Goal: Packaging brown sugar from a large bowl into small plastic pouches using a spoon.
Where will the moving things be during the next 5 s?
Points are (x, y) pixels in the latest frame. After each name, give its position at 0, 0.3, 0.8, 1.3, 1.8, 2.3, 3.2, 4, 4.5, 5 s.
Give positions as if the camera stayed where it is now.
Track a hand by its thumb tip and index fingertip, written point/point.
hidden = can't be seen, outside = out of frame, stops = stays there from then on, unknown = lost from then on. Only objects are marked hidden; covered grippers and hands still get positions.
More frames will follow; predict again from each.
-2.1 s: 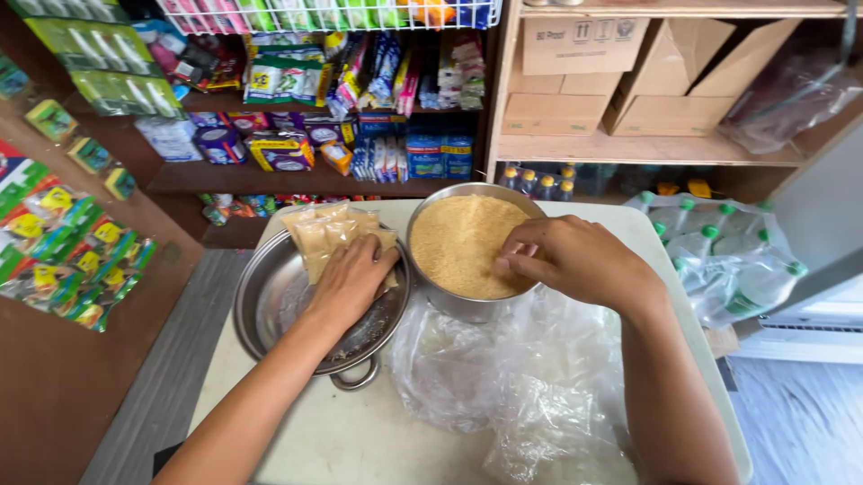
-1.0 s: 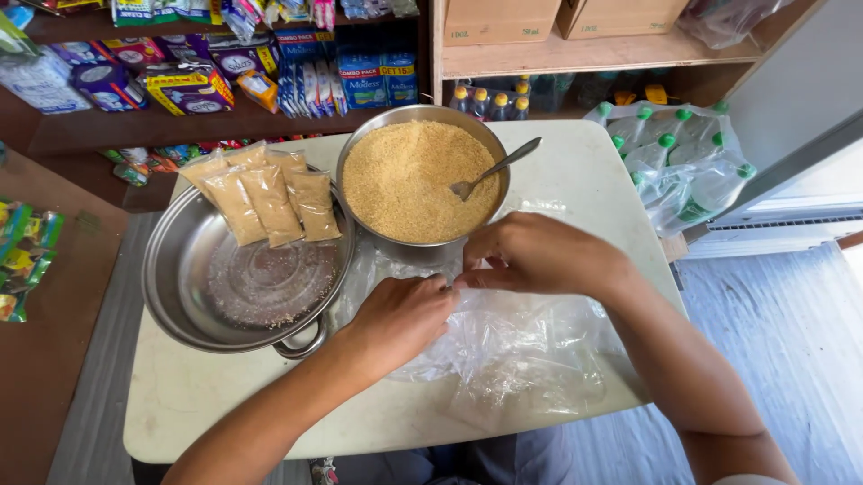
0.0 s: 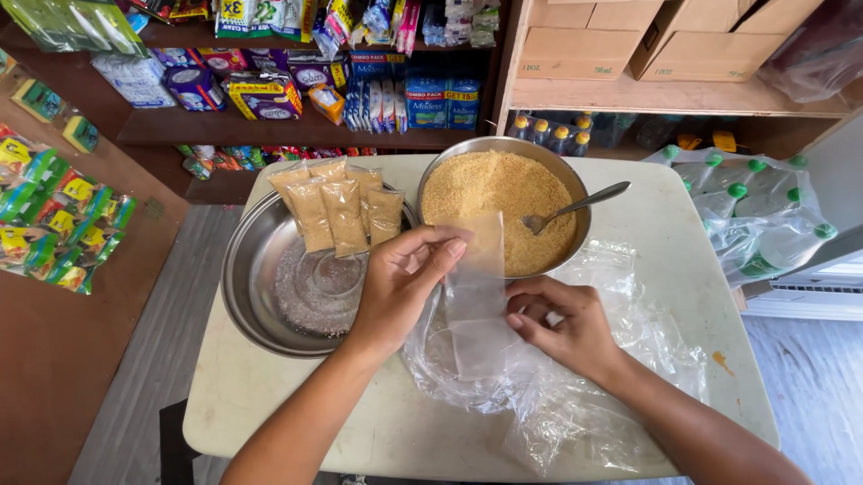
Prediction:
metal spoon: (573, 206) (573, 206) (573, 206) (573, 206) (573, 206) (573, 206) (566, 218) (527, 177) (508, 220) (526, 200)
small clear plastic pouch: (477, 290) (496, 303) (507, 301) (506, 267) (487, 289) (462, 276) (413, 236) (407, 236) (406, 237) (413, 219)
left hand: (457, 250)/(466, 241) (485, 290)/(490, 282) (507, 326)/(499, 280) (447, 282)/(445, 262) (500, 332)/(478, 256) (467, 291)/(457, 254) (431, 242)/(408, 221) (429, 240)/(409, 205) (435, 243)/(410, 207) (432, 227)/(413, 196)
right hand: (513, 316)/(511, 297) (534, 304)/(546, 273) (542, 295)/(550, 287) (571, 271)/(577, 263) (532, 301)/(535, 291) (503, 290)/(503, 281) (575, 219)/(571, 204) (557, 190)/(542, 164) (513, 232)/(501, 212) (547, 207)/(536, 190)

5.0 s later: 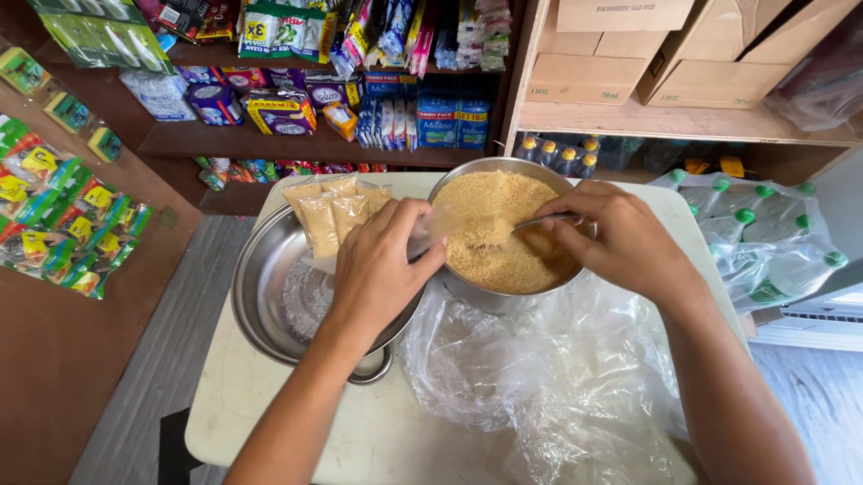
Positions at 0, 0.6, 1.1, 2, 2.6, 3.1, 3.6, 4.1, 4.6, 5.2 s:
metal spoon: (534, 221) (573, 195) (560, 204) (529, 201) (602, 162) (558, 192) (565, 197) (590, 177) (575, 182) (578, 176)
small clear plastic pouch: (425, 236) (468, 216) (473, 222) (474, 223) (483, 217) (484, 221) (480, 220) (481, 215) (479, 221) (479, 214)
left hand: (443, 245)/(425, 214) (471, 236)/(456, 202) (483, 242)/(470, 206) (490, 239)/(478, 202) (496, 235)/(483, 207) (495, 238)/(480, 212) (493, 237)/(478, 211) (491, 234)/(474, 209) (496, 239)/(481, 207) (497, 228)/(481, 194)
right hand: (555, 228)/(544, 212) (596, 201)/(592, 182) (581, 211)/(576, 191) (560, 200)/(549, 188) (656, 137)/(638, 139) (578, 180)/(572, 177) (581, 179)/(570, 186) (641, 147)/(622, 153) (627, 153)/(610, 156) (634, 167)/(620, 163)

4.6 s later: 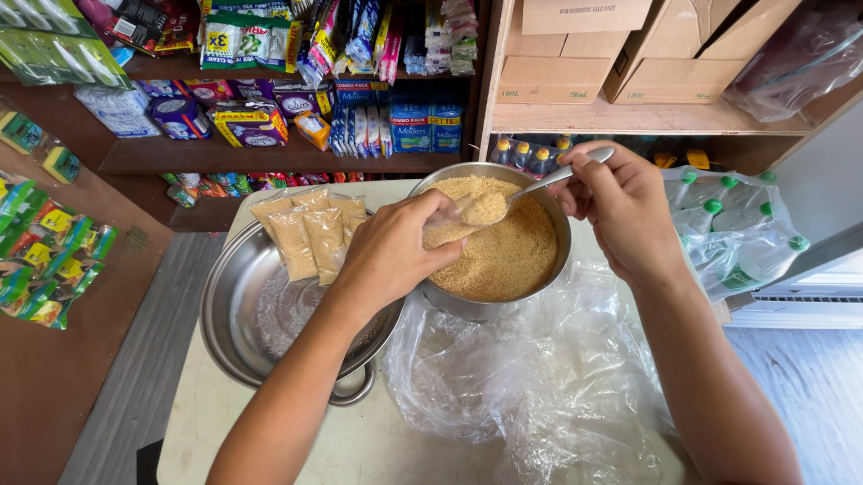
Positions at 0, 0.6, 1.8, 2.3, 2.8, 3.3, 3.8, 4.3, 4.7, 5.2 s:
metal spoon: (537, 186) (537, 181) (557, 178) (518, 191) (502, 212) (543, 196) (525, 212) (548, 182) (508, 203) (561, 178)
right hand: (584, 156)/(568, 159) (590, 170)/(576, 166) (612, 140)/(591, 154) (566, 162)/(549, 170) (541, 209)/(526, 207) (574, 166)/(563, 174) (557, 177)/(545, 191) (604, 145)/(583, 158) (551, 184)/(532, 185) (618, 158)/(601, 161)

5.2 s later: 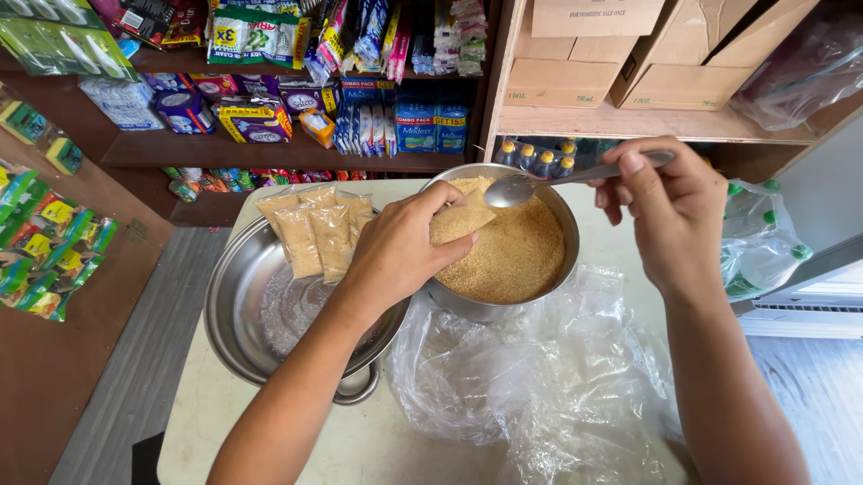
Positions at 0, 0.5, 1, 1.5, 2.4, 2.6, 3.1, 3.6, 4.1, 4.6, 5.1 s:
metal spoon: (573, 176) (540, 231) (561, 193) (526, 195) (555, 196) (533, 221) (563, 187) (548, 190) (526, 204) (523, 207) (592, 167)
right hand: (632, 157)/(615, 160) (556, 202)/(546, 214) (610, 159)/(592, 169) (573, 171)/(554, 178) (582, 173)/(573, 177) (546, 204)/(537, 215) (611, 153)/(591, 166) (597, 158)/(578, 170) (564, 184)/(549, 187) (562, 200)/(545, 201) (655, 138)/(631, 150)

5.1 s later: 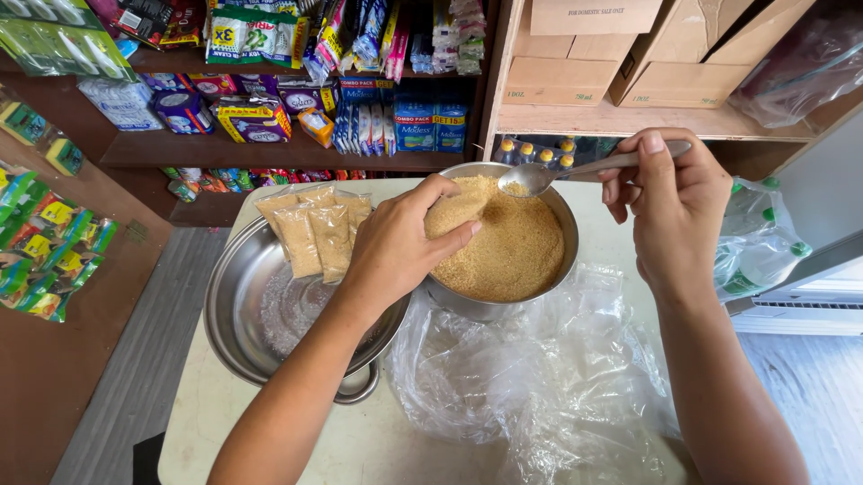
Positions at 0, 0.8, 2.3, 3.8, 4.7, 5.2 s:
metal spoon: (591, 167) (546, 209) (561, 182) (526, 204) (546, 229) (541, 225)
small clear plastic pouch: (454, 212) (454, 218) (453, 211) (463, 223) (435, 192) (432, 197)
left hand: (480, 228)/(454, 193) (481, 233)/(457, 197) (484, 223)/(457, 190) (490, 238)/(462, 201) (461, 192)/(442, 175) (447, 182)/(435, 182)
right hand: (654, 138)/(629, 150) (581, 165)/(568, 185) (599, 153)/(586, 164) (566, 194)/(550, 192) (552, 210)/(574, 201) (541, 207)/(558, 179)

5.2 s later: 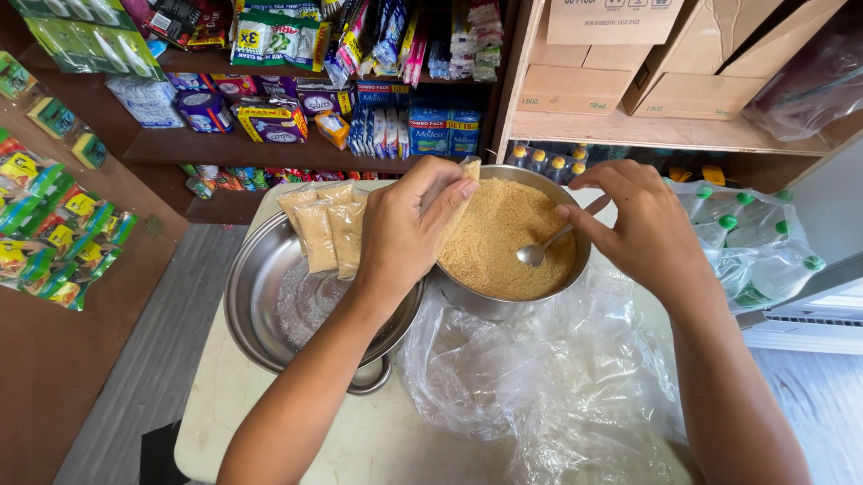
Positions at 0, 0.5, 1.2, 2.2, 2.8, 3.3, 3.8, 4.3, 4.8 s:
small clear plastic pouch: (456, 199) (486, 225) (493, 239) (483, 301) (499, 308) (484, 319) (476, 301) (519, 301) (528, 292)
left hand: (471, 184)/(459, 184) (499, 221)/(489, 212) (505, 233)/(496, 223) (525, 265)/(512, 260) (491, 313)/(484, 306) (492, 334)/(471, 295) (470, 309)/(462, 302) (506, 348)/(481, 294) (514, 357)/(497, 317)
right hand: (562, 212)/(579, 185) (515, 228)/(519, 200) (519, 235)/(516, 209) (506, 290)/(496, 273) (523, 317)/(519, 282) (519, 312)/(509, 307) (493, 340)/(491, 307) (519, 319)/(515, 311) (525, 319)/(514, 319)

